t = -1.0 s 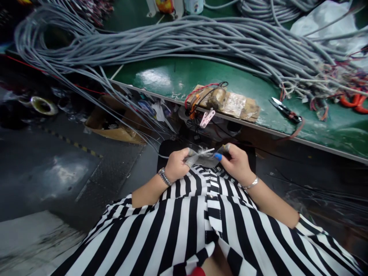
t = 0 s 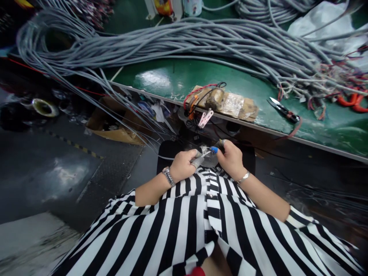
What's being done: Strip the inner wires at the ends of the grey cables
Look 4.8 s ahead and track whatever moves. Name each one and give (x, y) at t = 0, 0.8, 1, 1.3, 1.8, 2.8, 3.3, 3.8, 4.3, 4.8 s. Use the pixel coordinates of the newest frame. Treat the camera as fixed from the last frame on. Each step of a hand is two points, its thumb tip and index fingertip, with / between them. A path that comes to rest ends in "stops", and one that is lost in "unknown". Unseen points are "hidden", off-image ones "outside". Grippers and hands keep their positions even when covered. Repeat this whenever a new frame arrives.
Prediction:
grey cable with frayed end: (202, 156) (203, 155) (202, 154) (202, 155) (191, 145) (199, 153) (196, 159) stops
thin black pick tool: (219, 145) (221, 146) (220, 150) (219, 155) (221, 151) (226, 145) (218, 145) (222, 149) (222, 150) (220, 153)
left hand: (201, 162)/(200, 163) (201, 158)/(201, 159) (197, 157)/(196, 159) (196, 157)/(197, 159) (191, 147)/(190, 152) (196, 157)/(196, 151) (198, 158)/(190, 162) (199, 160)/(197, 161) stops
right hand: (215, 148)/(219, 150) (217, 150)/(220, 153) (214, 154)/(219, 157) (212, 161)/(218, 163) (211, 170)/(214, 174) (213, 148)/(216, 151) (209, 151)/(213, 155) (220, 154)/(224, 154) (220, 154)/(226, 157) (217, 156)/(222, 157)

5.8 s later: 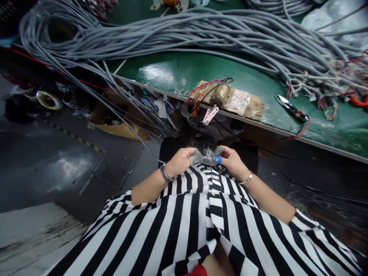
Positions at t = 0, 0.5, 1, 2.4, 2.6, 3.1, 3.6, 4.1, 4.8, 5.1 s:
grey cable with frayed end: (202, 158) (202, 155) (202, 156) (199, 146) (201, 146) (200, 145) (199, 147) (203, 144) (200, 145) (195, 146)
thin black pick tool: (221, 153) (225, 145) (223, 150) (229, 150) (223, 144) (224, 137) (227, 137) (228, 140) (216, 144) (226, 145)
left hand: (206, 160)/(201, 162) (203, 159)/(198, 160) (204, 159)/(199, 160) (199, 149)/(197, 154) (202, 150)/(197, 154) (202, 151)/(197, 152) (199, 149)/(197, 153) (206, 147)/(202, 145) (199, 142)/(197, 146) (194, 136)/(194, 140)
right hand: (213, 159)/(217, 156) (220, 149)/(224, 150) (220, 155)/(226, 157) (214, 156)/(217, 153) (206, 154)/(206, 142) (204, 145)/(207, 135) (208, 142)/(213, 140) (207, 146)/(212, 138) (202, 155)/(205, 146) (206, 154)/(208, 144)

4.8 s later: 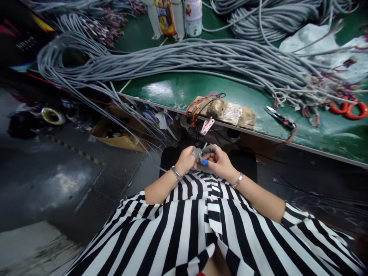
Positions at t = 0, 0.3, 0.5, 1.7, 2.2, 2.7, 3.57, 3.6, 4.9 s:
grey cable with frayed end: (200, 154) (195, 155) (196, 154) (169, 147) (180, 157) (188, 158) (182, 157) (182, 157) (185, 155)
thin black pick tool: (215, 152) (224, 153) (227, 152) (235, 154) (202, 148) (208, 146) (211, 150) (212, 150) (198, 149)
left hand: (199, 151)/(197, 155) (194, 145)/(194, 149) (189, 143)/(192, 147) (171, 147)/(171, 153) (179, 162)/(181, 160) (184, 161)/(188, 164) (180, 162)/(180, 159) (180, 161)/(181, 158) (185, 161)/(185, 161)
right hand: (202, 163)/(205, 154) (205, 162)/(207, 153) (209, 161)/(210, 151) (216, 161)/(217, 160) (189, 169)/(187, 151) (192, 153)/(193, 155) (210, 150)/(213, 162) (211, 151)/(213, 164) (198, 152)/(190, 147)

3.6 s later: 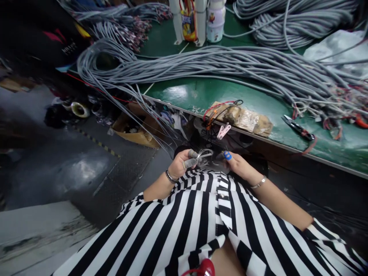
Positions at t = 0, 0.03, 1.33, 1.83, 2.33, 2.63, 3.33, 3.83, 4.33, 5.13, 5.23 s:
grey cable with frayed end: (198, 157) (198, 157) (201, 156) (202, 166) (196, 156) (197, 155) (197, 156) (197, 156) (199, 156) (195, 157) (195, 158)
thin black pick tool: (225, 153) (226, 153) (214, 152) (228, 141) (211, 151) (209, 149) (210, 150) (210, 150) (211, 151) (207, 154) (208, 154)
left hand: (197, 161)/(196, 159) (197, 161)/(196, 158) (201, 162)/(200, 161) (201, 167)/(201, 165) (195, 160)/(197, 159) (196, 160)/(197, 160) (197, 160)/(197, 159) (197, 160)/(197, 159) (200, 160)/(198, 159) (194, 161)/(196, 162) (195, 162)/(197, 164)
right hand: (225, 154)/(226, 165) (225, 155)/(225, 166) (215, 155)/(206, 149) (228, 145)/(231, 145) (212, 155)/(204, 147) (209, 153)/(202, 146) (210, 152)/(203, 146) (211, 153)/(205, 149) (210, 155)/(211, 153) (212, 159)/(204, 155) (212, 158)/(202, 150)

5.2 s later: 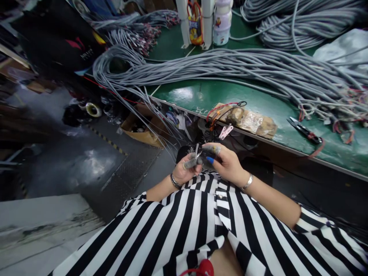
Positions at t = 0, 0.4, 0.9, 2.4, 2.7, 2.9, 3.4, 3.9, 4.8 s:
grey cable with frayed end: (196, 157) (203, 162) (205, 159) (200, 152) (205, 153) (189, 140) (196, 149) (202, 158) (219, 141)
thin black pick tool: (209, 153) (218, 146) (225, 149) (222, 158) (212, 158) (211, 155) (207, 148) (246, 145) hidden
left hand: (195, 161)/(198, 163) (201, 168)/(201, 166) (203, 163)/(202, 164) (198, 156)/(199, 153) (203, 157)/(203, 154) (191, 143)/(190, 144) (193, 153)/(196, 157) (199, 158)/(202, 156) (220, 143)/(217, 143)
right hand: (212, 158)/(203, 149) (222, 153)/(216, 151) (229, 154)/(227, 151) (221, 167)/(217, 161) (216, 164)/(212, 162) (220, 174)/(217, 177) (205, 157)/(198, 146) (240, 143)/(240, 149) (231, 122)/(229, 135)

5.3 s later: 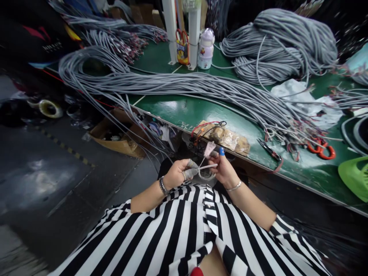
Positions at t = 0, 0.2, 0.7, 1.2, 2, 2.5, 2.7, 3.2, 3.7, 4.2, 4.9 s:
grey cable with frayed end: (199, 169) (195, 184) (198, 168) (202, 164) (193, 181) (194, 187) (194, 187) (194, 185) (192, 177) (195, 168) (197, 192)
thin black pick tool: hidden hidden hidden hidden (218, 162) (216, 169) (218, 168) (217, 164) (216, 173) (235, 176) (219, 177)
left hand: (199, 173)/(198, 173) (194, 188)/(194, 186) (197, 173)/(196, 171) (203, 168)/(200, 168) (192, 186)/(191, 183) (193, 192)/(192, 189) (193, 193)/(192, 189) (195, 191)/(192, 188) (193, 182)/(194, 175) (193, 170)/(192, 175) (195, 192)/(194, 194)
right hand: (221, 148)/(211, 156) (221, 150)/(211, 157) (213, 145)/(208, 153) (213, 143)/(208, 151) (216, 158)/(212, 163) (201, 177)/(198, 173) (202, 176)/(201, 173) (213, 165)/(217, 166) (210, 176)/(211, 179) (216, 174)/(214, 171) (206, 179)/(208, 186)

